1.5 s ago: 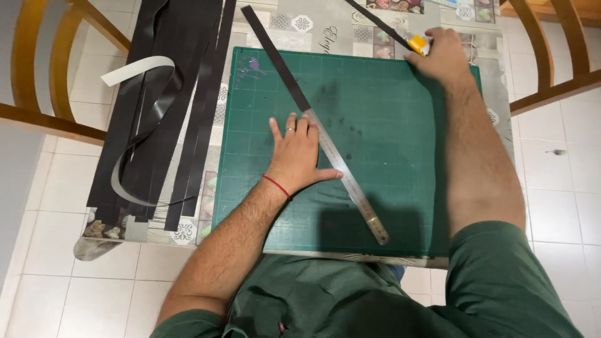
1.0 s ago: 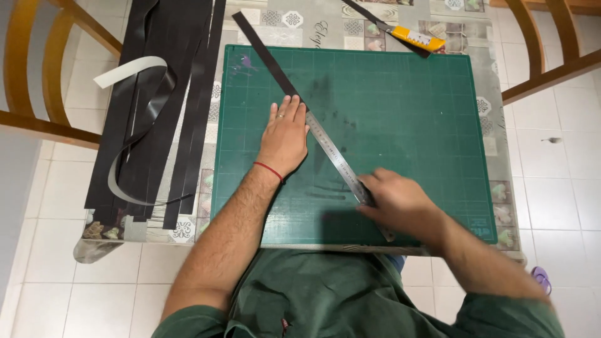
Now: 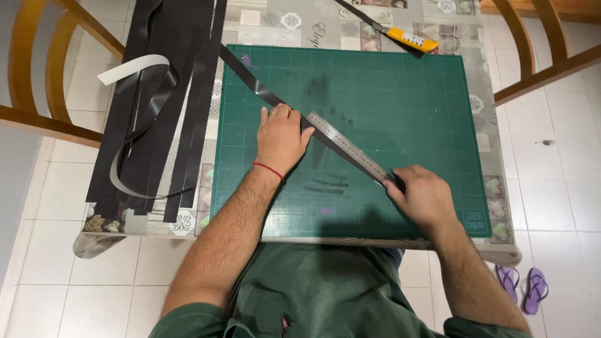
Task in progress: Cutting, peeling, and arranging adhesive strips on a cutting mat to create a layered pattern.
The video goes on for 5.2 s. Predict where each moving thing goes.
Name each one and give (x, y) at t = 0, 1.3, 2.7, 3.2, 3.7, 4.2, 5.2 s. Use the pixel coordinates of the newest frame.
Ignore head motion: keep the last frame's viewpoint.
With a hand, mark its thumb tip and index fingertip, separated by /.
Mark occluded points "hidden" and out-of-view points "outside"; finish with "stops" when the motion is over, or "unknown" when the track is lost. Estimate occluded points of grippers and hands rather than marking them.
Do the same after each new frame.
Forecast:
steel ruler: (355, 153) (429, 120) (422, 90) stops
bundle of black and white strips: (160, 96) (160, 96) (160, 96) (156, 93) (152, 87) (146, 81) (188, 105)
black adhesive strip: (306, 124) (315, 160) (141, 133) (141, 133) hidden hidden hidden
left hand: (312, 131)/(296, 120) (284, 196)/(277, 171) (98, 169)/(97, 170) (204, 170)/(150, 154) (183, 151)/(105, 116) (160, 139)/(118, 120) (146, 177)/(148, 170)
right hand: (385, 186)/(394, 173) (368, 145)/(364, 130) (168, 69)/(161, 70) (187, 52)/(176, 24) (203, 83)/(142, 58) (194, 81)/(128, 65) (170, 152)/(121, 118)

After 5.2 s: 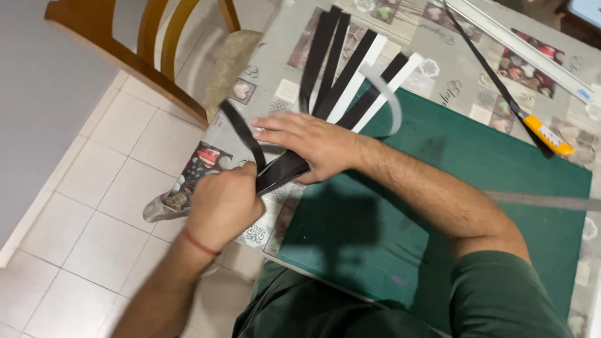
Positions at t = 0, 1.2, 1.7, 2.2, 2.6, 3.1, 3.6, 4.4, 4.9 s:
bundle of black and white strips: (315, 136) (467, 179) (451, 160) (439, 159) (441, 164) (452, 137) (468, 152) (469, 160) (469, 160)
black adhesive strip: hidden hidden hidden hidden hidden hidden hidden (449, 241) (400, 243)
left hand: (250, 194)/(250, 184) (397, 75)/(414, 75) unknown
right hand: (284, 181)/(257, 134) (490, 309)/(472, 276) outside/(419, 292) (472, 323)/(465, 300) (510, 220)/(509, 191) (556, 186)/(547, 177) (499, 193)/(510, 185) (492, 269)/(494, 259) (504, 308)/(506, 301)

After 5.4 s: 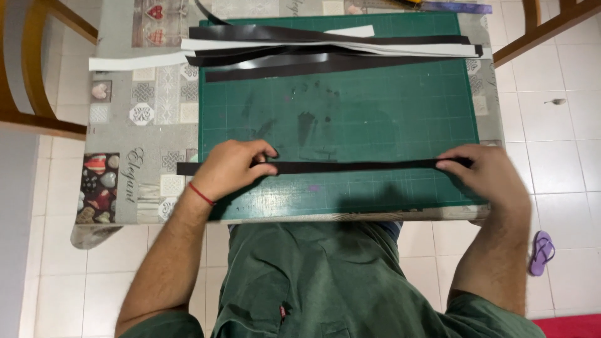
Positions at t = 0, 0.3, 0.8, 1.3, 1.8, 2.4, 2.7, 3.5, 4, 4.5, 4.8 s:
green cutting mat: (338, 113) (338, 113) (338, 113) (336, 109) (331, 106) (330, 104) (331, 104) (332, 95) stops
black adhesive strip: hidden hidden hidden hidden hidden hidden hidden hidden (327, 51) (328, 53) (331, 85)
left hand: (273, 168)/(274, 159) (231, 177)/(230, 170) (251, 223)/(241, 186) (256, 220)/(235, 214) (238, 206)/(216, 190) (237, 184)/(201, 152) (240, 204)/(214, 178) (241, 203)/(219, 185) (283, 100)/(270, 73) (283, 88)/(270, 63) (272, 92)/(261, 82)
right hand: (439, 162)/(440, 156) (465, 165)/(463, 156) (468, 179)/(487, 162) (465, 179)/(483, 162) (456, 179)/(472, 163) (446, 176)/(479, 163) (428, 212)/(431, 195) (437, 199)/(428, 193) (378, 93)/(388, 59) (370, 82)/(382, 54) (383, 92)/(390, 80)

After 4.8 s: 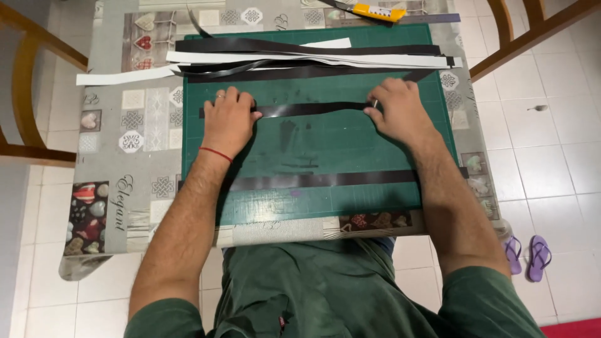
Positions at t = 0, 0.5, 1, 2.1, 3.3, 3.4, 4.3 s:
black adhesive strip: (317, 108) (317, 143) (329, 167) (322, 183) (324, 193) stops
left hand: (260, 117)/(249, 108) (226, 146)/(222, 146) (226, 172)/(234, 161) (266, 223)/(251, 190) (233, 90)/(241, 73) (235, 68)/(237, 55) (248, 60)/(251, 62)
right hand: (367, 113)/(373, 101) (412, 149)/(417, 148) (438, 163)/(433, 154) (395, 201)/(394, 177) (371, 137)/(372, 110) (360, 143)/(359, 116) (355, 146)/(352, 127)

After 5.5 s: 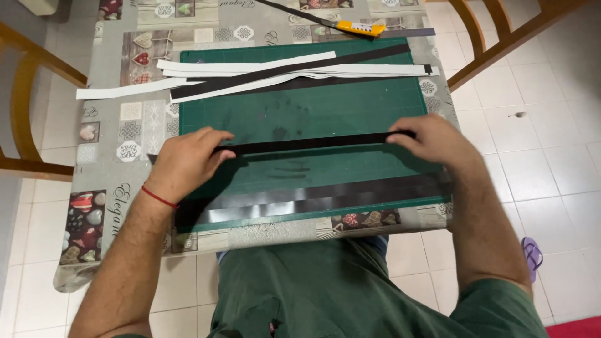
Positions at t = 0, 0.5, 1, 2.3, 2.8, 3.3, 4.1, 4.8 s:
black adhesive strip: (308, 144) (308, 153) (312, 164) (310, 183) (305, 186) stops
black adhesive strip: (293, 69) (293, 69) (293, 69) (293, 69) (293, 69) (289, 68) (304, 138) (309, 162)
left hand: (230, 153)/(228, 141) (199, 157)/(201, 160) (216, 181)/(212, 171) (257, 221)/(237, 197) (255, 221)/(233, 193) (270, 228)/(253, 198) (260, 187)/(238, 163) (264, 201)/(233, 173)
right hand: (389, 142)/(387, 139) (406, 146)/(412, 148) (409, 157)/(410, 143) (376, 202)/(384, 182) (378, 187)/(382, 167) (318, 80)/(319, 54) (327, 132)/(336, 137) (372, 182)/(383, 162)

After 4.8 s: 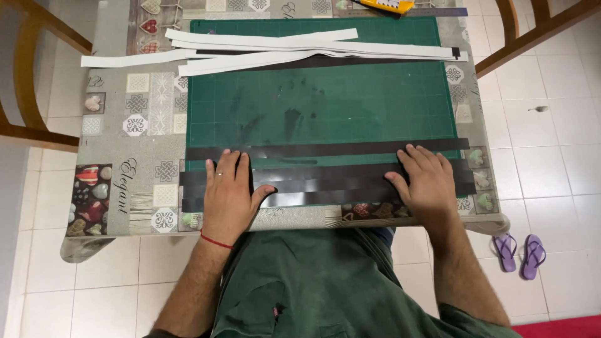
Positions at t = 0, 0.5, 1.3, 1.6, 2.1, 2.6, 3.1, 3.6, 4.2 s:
black adhesive strip: (326, 149) (326, 162) (320, 165) stops
black adhesive strip: hidden hidden hidden hidden (319, 50) (305, 81) (316, 113) (327, 136) (321, 153)
left hand: (276, 187)/(244, 156) (271, 195)/(243, 169) (266, 193)/(240, 169) (263, 195)/(241, 173) (264, 199)/(243, 176) (277, 179)/(260, 155) (258, 125)/(254, 123) (245, 145)/(244, 135) (275, 196)/(253, 161)
right hand: (388, 173)/(401, 153) (385, 186)/(402, 166) (373, 126)/(379, 110) (346, 55)/(347, 38) (345, 58)/(337, 46) (329, 77)/(332, 74) (372, 111)/(368, 107) (420, 131)/(419, 115) (390, 186)/(398, 150)

